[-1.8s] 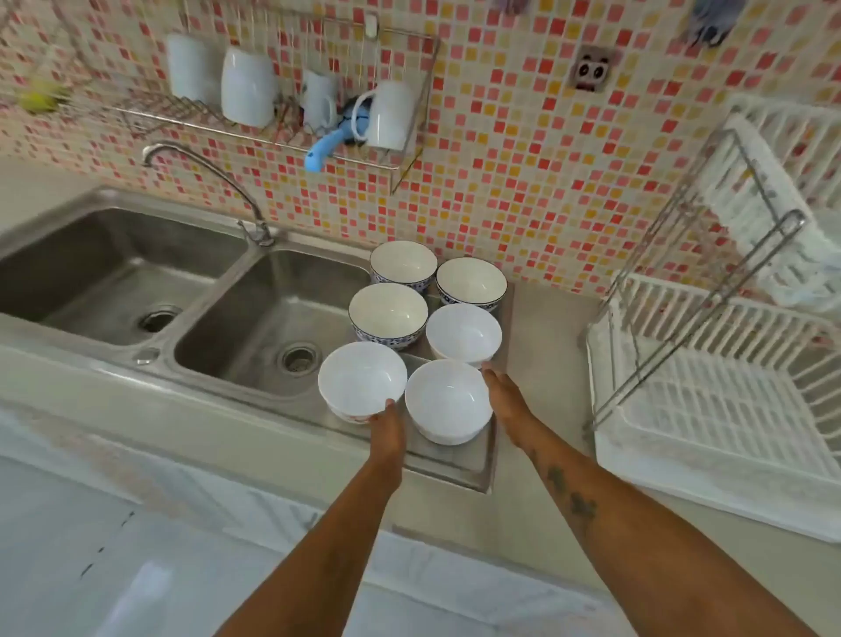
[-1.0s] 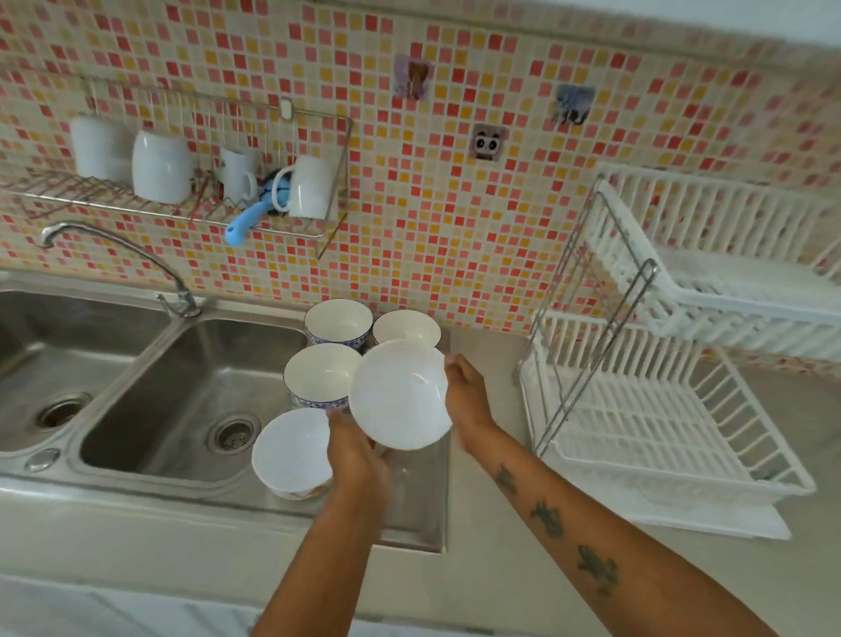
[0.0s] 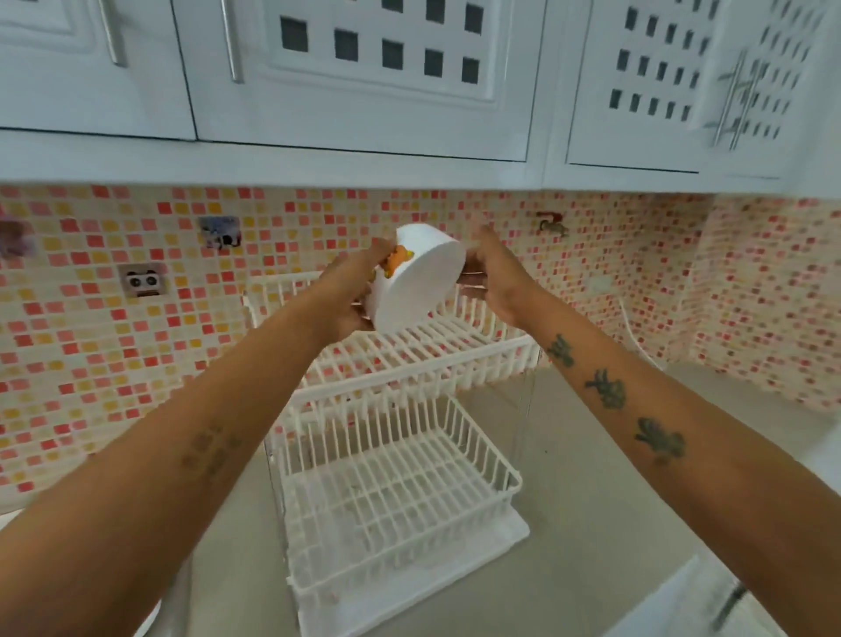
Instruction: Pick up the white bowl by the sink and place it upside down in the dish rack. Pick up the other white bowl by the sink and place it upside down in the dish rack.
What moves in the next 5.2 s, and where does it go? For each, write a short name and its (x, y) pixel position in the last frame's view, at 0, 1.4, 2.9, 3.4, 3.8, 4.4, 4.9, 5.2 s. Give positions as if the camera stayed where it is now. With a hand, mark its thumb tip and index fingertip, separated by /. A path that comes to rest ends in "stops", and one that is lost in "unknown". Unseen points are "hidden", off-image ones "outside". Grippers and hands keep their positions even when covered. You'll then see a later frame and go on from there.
white bowl with bear print: (415, 277) (453, 331) hidden hidden (448, 343) stops
white bowl with cartoon print: hidden hidden outside outside outside (382, 265) (445, 294) (450, 307)
left hand: (395, 240)/(398, 263) (464, 320)/(429, 299) outside outside outside (363, 247)/(357, 273) (464, 304)/(430, 275) (466, 328)/(440, 287)
right hand: (480, 226)/(442, 264) (475, 300)/(474, 298) outside outside outside (445, 212)/(409, 234) (460, 253)/(457, 288) (467, 285)/(468, 296)

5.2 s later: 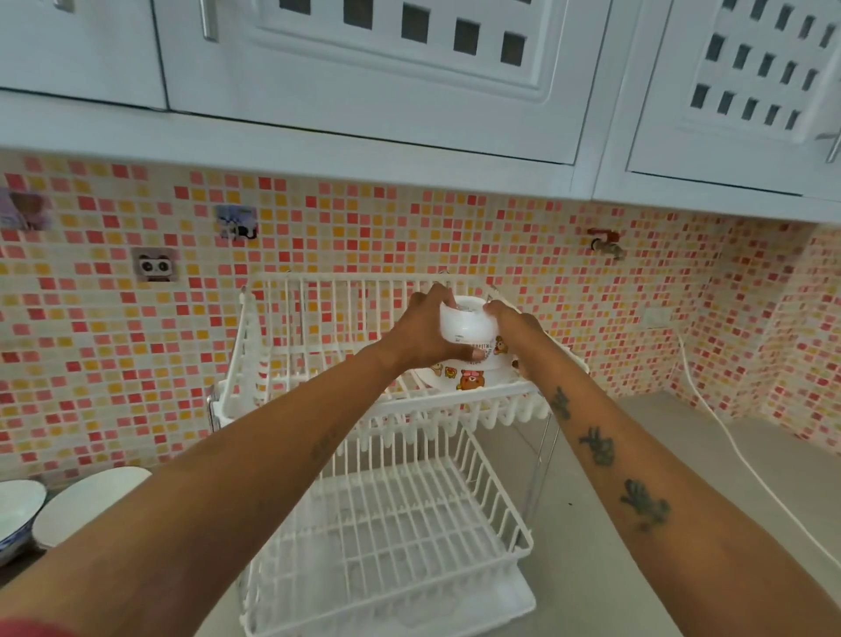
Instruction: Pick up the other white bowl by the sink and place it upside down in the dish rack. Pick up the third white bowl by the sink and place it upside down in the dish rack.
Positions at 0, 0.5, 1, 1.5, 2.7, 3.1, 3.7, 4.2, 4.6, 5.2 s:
white bowl with cartoon print: (467, 328) (465, 345) (465, 358) stops
white bowl with colourful print: (72, 604) (72, 604) (72, 604) (72, 604) (61, 599) outside (379, 268) (471, 308) (470, 334) (468, 338)
left hand: (479, 357)/(455, 304) (471, 357)/(445, 307) (219, 251)/(235, 267) outside outside outside (320, 230)/(343, 258) (474, 331)/(449, 281) (470, 359)/(453, 301) (462, 336)/(430, 292)
right hand: (487, 306)/(489, 318) (486, 319)/(481, 327) (349, 249)/(346, 253) outside (104, 570)/(94, 551) (19, 389)/outside (427, 220)/(415, 254) (510, 268)/(509, 297) (488, 300)/(505, 316) (501, 295)/(501, 312)

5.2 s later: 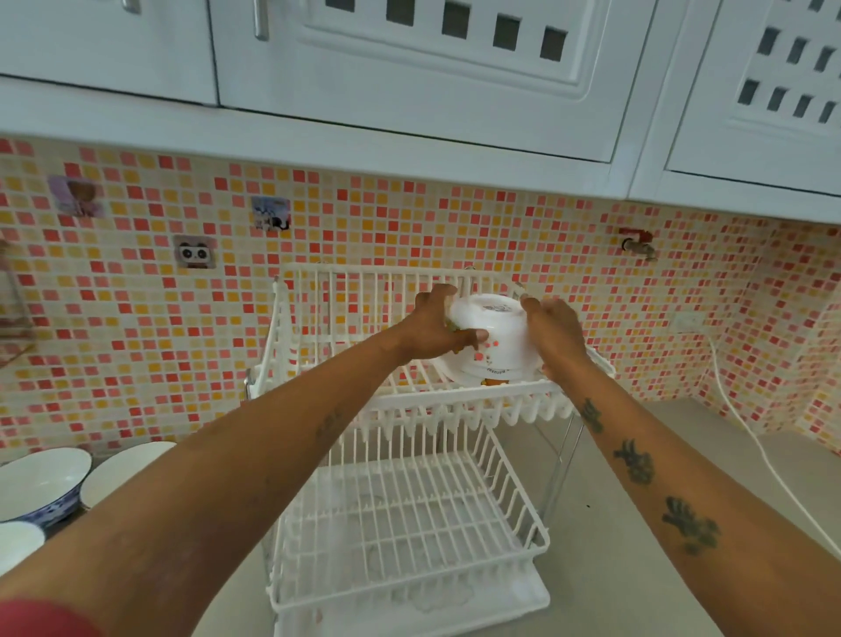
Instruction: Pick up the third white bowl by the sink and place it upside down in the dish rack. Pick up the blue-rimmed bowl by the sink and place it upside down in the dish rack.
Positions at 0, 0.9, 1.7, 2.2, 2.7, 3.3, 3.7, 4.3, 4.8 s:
blue-rimmed floral bowl: (17, 544) (17, 544) outside outside (54, 311) (355, 283) (375, 319) (381, 350) (372, 359)
left hand: (488, 332)/(456, 288) outside outside outside outside (314, 239)/(320, 274) (377, 343)/(338, 297) (358, 398)/(347, 316) (338, 330)/(312, 271)
right hand: (528, 293)/(527, 309) outside (0, 529)/(18, 535) outside/(13, 483) (67, 233)/(55, 242) (417, 232)/(386, 257) (393, 269)/(377, 304) (379, 327)/(387, 333) (376, 289)/(371, 294)

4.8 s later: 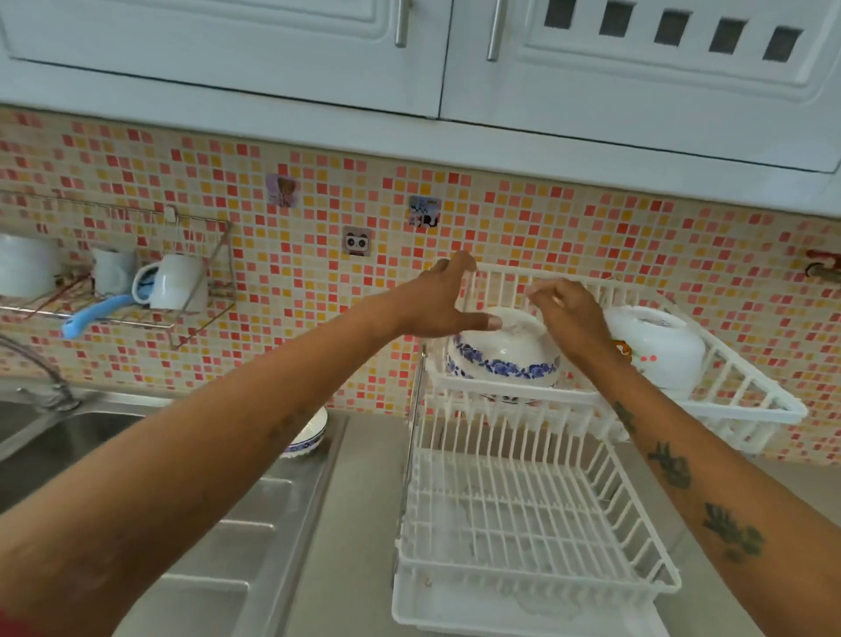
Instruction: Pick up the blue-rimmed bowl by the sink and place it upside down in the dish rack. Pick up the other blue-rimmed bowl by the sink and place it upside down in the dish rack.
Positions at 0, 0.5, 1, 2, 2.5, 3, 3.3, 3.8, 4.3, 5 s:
blue-rimmed bowl with double band: (306, 432) (306, 432) (306, 432) (294, 414) (263, 306) (461, 259) (518, 274) (511, 316) (507, 339) (509, 340)
left hand: (499, 322)/(475, 266) (250, 325)/(257, 364) (239, 410)/(245, 437) (255, 410)/(265, 416) (201, 278)/(264, 299) (414, 208)/(451, 254) (529, 280)/(493, 264) (536, 338)/(486, 274) (533, 363)/(481, 290) (475, 276)/(422, 230)
right hand: (530, 288)/(522, 292) (252, 290)/(246, 297) (297, 403)/(316, 416) (312, 427)/(320, 406) (312, 298)/(298, 262) (531, 193)/(498, 220) (573, 223)/(538, 269) (539, 281)/(525, 301) (534, 307)/(529, 321) (529, 278)/(538, 272)

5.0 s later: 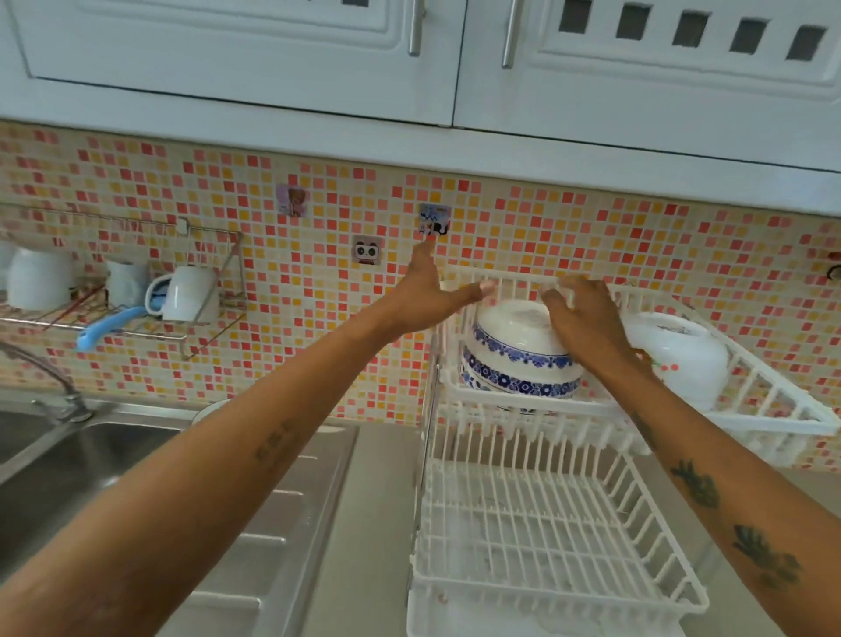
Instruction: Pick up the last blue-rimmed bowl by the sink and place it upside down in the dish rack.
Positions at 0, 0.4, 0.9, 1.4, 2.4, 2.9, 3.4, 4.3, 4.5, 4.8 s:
blue-rimmed patterned bowl: (208, 411) (208, 411) (208, 411) (221, 422) (258, 392) (265, 311) (479, 262) (539, 291) (538, 296) (531, 307)
left hand: (491, 285)/(434, 238) (271, 302)/(283, 341) (148, 399)/(160, 430) (200, 425)/(198, 420) (216, 374)/(257, 405) (215, 278)/(277, 301) (446, 206)/(475, 239) (559, 303)/(503, 249) (561, 314)/(507, 254) (555, 327)/(502, 261)
right hand: (545, 285)/(553, 279) (282, 280)/(284, 282) (219, 389)/(237, 397) (229, 420)/(256, 422) (281, 408)/(296, 375) (310, 297)/(325, 270) (563, 187)/(525, 237) (590, 236)/(554, 265) (584, 249)/(546, 283) (572, 266)/(546, 293)

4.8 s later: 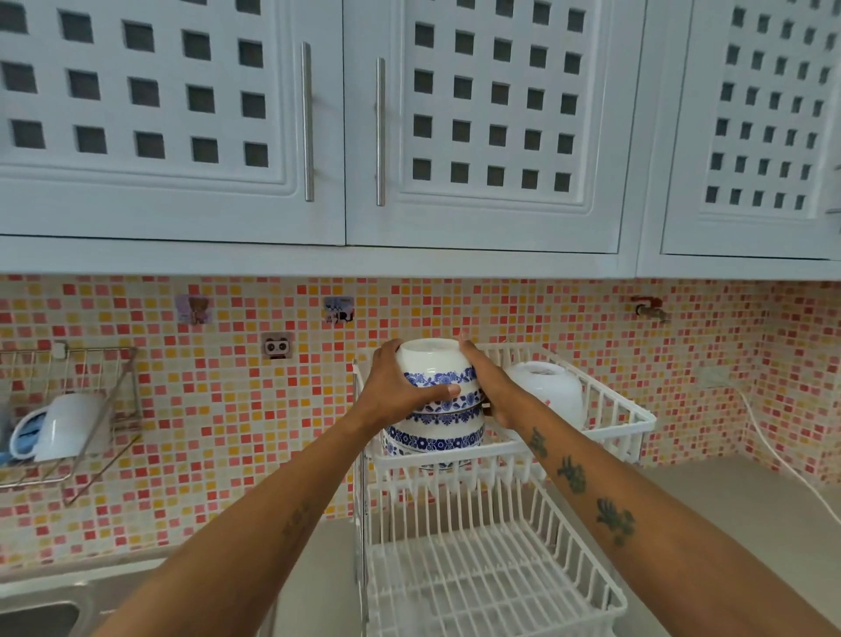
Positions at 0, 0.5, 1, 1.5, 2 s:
blue-rimmed patterned bowl: (436, 374) (437, 386) (435, 389) stops
left hand: (457, 388)/(406, 340) (457, 402)/(410, 351) (456, 410)/(407, 354) (452, 379)/(406, 346) (436, 358)/(404, 361)
right hand: (460, 337)/(446, 360) (456, 348)/(437, 372) (455, 358)/(441, 377) (459, 364)/(444, 379) (456, 370)/(443, 378)

